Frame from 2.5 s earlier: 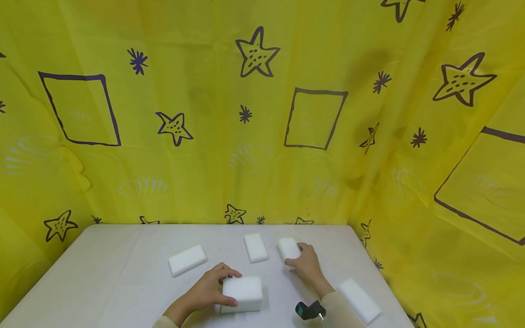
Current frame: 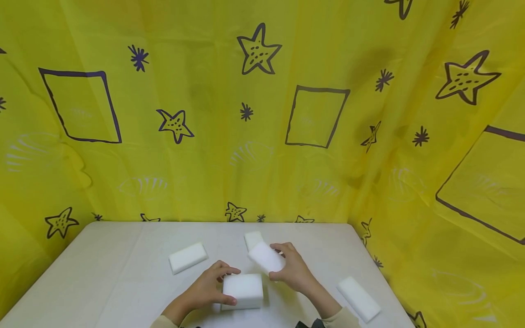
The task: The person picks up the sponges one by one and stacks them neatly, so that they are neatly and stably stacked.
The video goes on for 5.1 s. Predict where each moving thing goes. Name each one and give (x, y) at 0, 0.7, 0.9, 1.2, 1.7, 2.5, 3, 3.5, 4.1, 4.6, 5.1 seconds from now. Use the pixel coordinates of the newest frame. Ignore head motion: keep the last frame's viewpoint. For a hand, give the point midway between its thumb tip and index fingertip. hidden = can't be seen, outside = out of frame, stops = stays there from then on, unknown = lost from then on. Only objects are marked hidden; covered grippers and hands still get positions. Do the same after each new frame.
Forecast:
white rectangular sponge: (267, 258) (260, 266) (257, 267) (252, 271) (246, 278) (243, 282) stops
right hand: (273, 263) (268, 271) (265, 274) (260, 277) (255, 282) (253, 285) (253, 285) (253, 285) (253, 285) (253, 277) (260, 246)

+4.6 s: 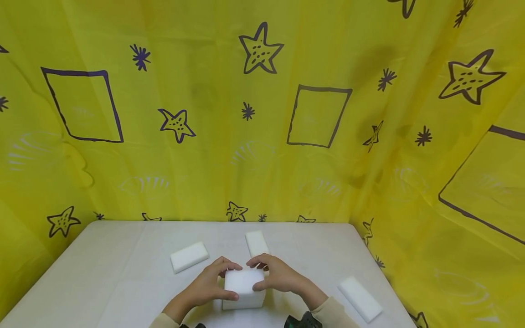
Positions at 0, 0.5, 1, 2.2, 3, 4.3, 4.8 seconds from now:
right hand: (254, 277) (262, 245) (264, 245) (262, 248) (265, 248) (268, 251) (268, 253)

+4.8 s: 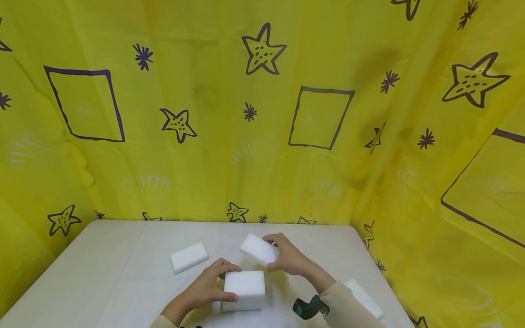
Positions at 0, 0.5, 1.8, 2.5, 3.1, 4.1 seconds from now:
white rectangular sponge: (259, 250) (259, 256) (249, 275) (246, 279) stops
right hand: (269, 255) (269, 261) (262, 280) (258, 282) stops

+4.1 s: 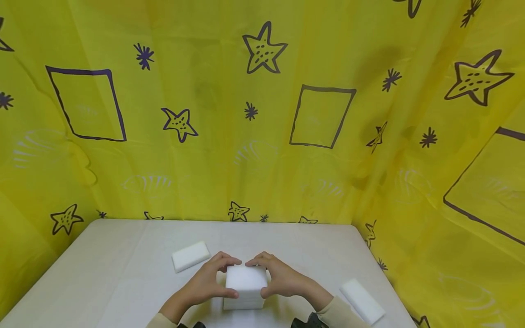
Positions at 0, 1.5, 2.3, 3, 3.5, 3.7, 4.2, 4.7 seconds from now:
right hand: (257, 282) (298, 265) (365, 275) (371, 296) (371, 306) (370, 306) (368, 307) (364, 303)

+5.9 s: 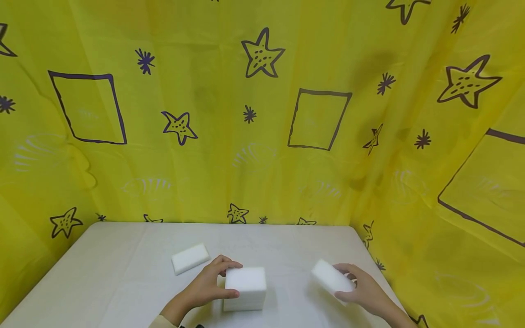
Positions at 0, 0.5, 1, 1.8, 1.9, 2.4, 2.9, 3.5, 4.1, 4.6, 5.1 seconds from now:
white rectangular sponge: (333, 279) (320, 268) (305, 262) (278, 260) (276, 261) (264, 265) (255, 269) (248, 274) stops
right hand: (339, 282) (325, 272) (310, 264) (283, 263) (281, 264) (270, 268) (260, 272) (255, 276) stops

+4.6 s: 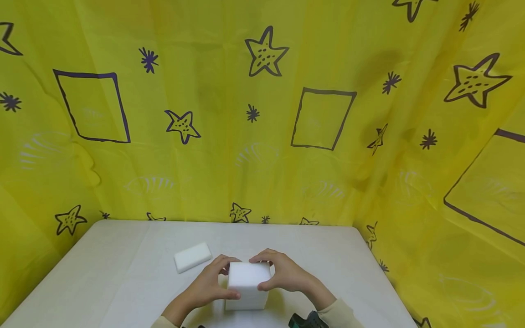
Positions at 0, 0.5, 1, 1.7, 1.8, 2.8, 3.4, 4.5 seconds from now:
left hand: (245, 280) (244, 278) (242, 276) (194, 254) (191, 256) (190, 262) (189, 262) (200, 261)

